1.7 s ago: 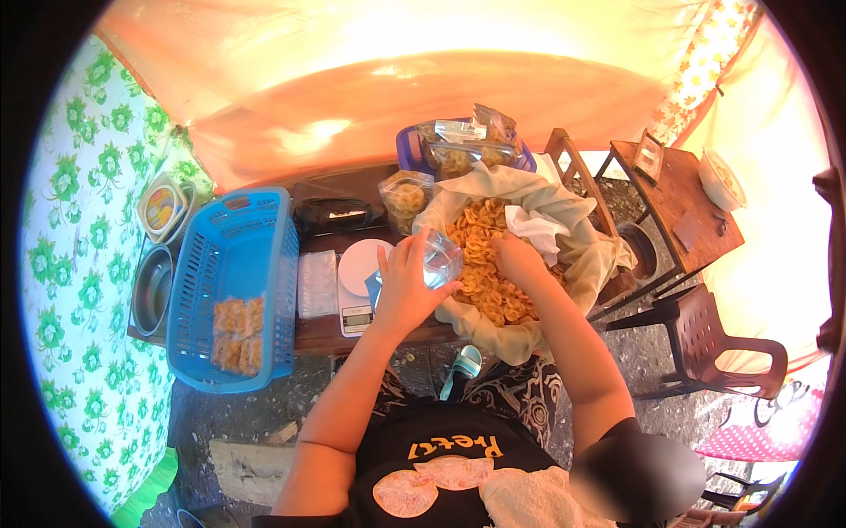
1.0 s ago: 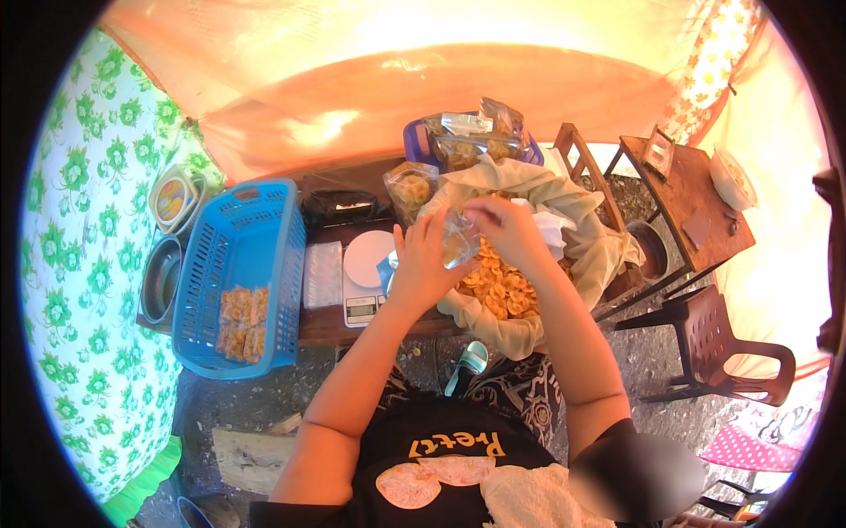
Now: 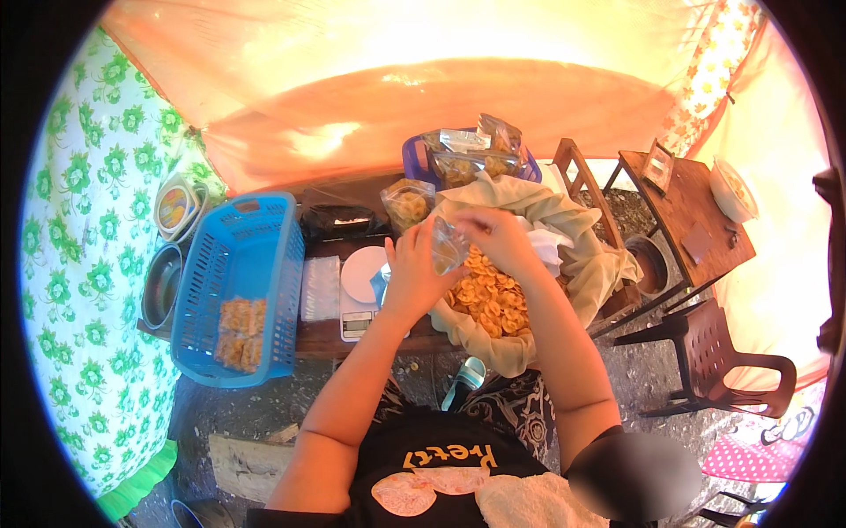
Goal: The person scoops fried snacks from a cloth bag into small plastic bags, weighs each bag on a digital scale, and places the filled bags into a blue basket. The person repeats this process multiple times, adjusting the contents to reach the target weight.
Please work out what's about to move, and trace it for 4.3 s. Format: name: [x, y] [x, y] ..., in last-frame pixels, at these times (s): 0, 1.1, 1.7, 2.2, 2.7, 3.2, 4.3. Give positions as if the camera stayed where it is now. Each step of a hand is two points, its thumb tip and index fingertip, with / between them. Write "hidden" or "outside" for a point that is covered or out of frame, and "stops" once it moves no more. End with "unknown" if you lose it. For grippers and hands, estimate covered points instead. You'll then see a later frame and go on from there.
left hand: [462, 272]/[428, 217] [449, 278]/[412, 226] [463, 261]/[430, 207] [461, 262]/[425, 207] [466, 263]/[436, 207] [467, 272]/[439, 214] [463, 277]/[433, 220]
right hand: [466, 230]/[462, 221] [467, 222]/[472, 217] [479, 214]/[476, 211] [490, 220]/[486, 213] [494, 225]/[488, 214] [497, 243]/[493, 234] [506, 260]/[500, 245]

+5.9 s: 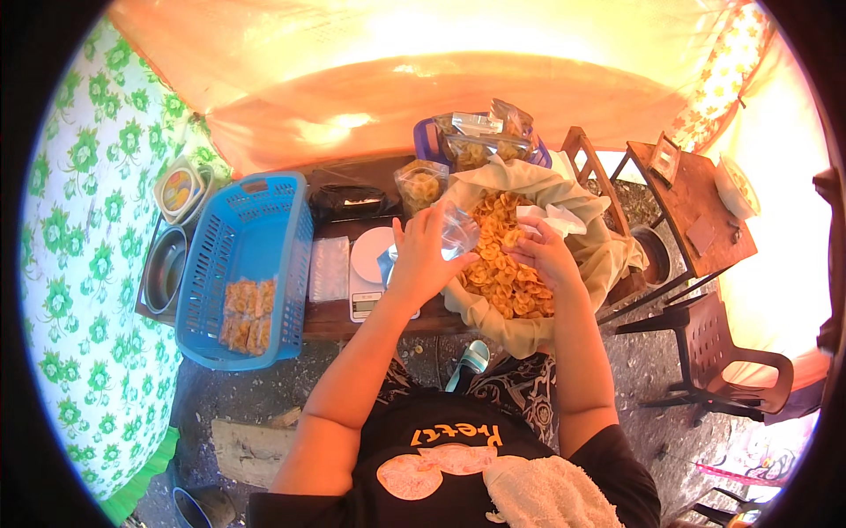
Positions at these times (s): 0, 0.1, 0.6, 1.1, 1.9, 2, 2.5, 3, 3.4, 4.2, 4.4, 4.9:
clear and silver plastic pouch: [448, 238] [448, 237] [446, 239] [443, 241] [447, 233] [446, 233] [455, 242] [441, 226] [434, 228] [421, 233] [428, 234] [445, 246]
right hand: [521, 240]/[517, 226] [522, 237]/[516, 226] [524, 239]/[520, 237] [512, 249]/[505, 238] [495, 217]/[498, 218] [499, 232]/[503, 233] [510, 206]/[510, 209] [485, 209]/[486, 201] [490, 265]/[489, 251] [528, 229]/[524, 227] [535, 224]/[529, 225] [535, 229]/[530, 228]

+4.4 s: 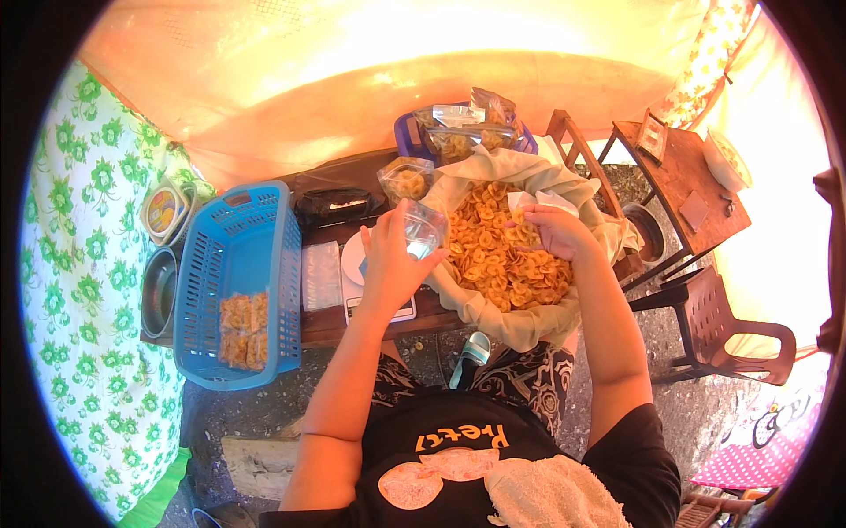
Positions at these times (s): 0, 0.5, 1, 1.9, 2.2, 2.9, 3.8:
clear and silver plastic pouch: [416, 234] [435, 245] [451, 251] [447, 242] [450, 245] [445, 238] [440, 242]
yellow fried chip: hidden [520, 233] [498, 217] hidden hidden hidden hidden
left hand: [442, 255]/[405, 200] [459, 267]/[426, 209] [474, 270]/[446, 211] [471, 264]/[439, 205] [473, 267]/[443, 208] [468, 264]/[436, 203] [465, 265]/[431, 206]
right hand: [526, 213]/[519, 214] [526, 218]/[521, 218] [508, 211]/[500, 207] [525, 250]/[524, 245] [527, 259]/[531, 251] [501, 233]/[510, 227] [481, 258]/[479, 247]

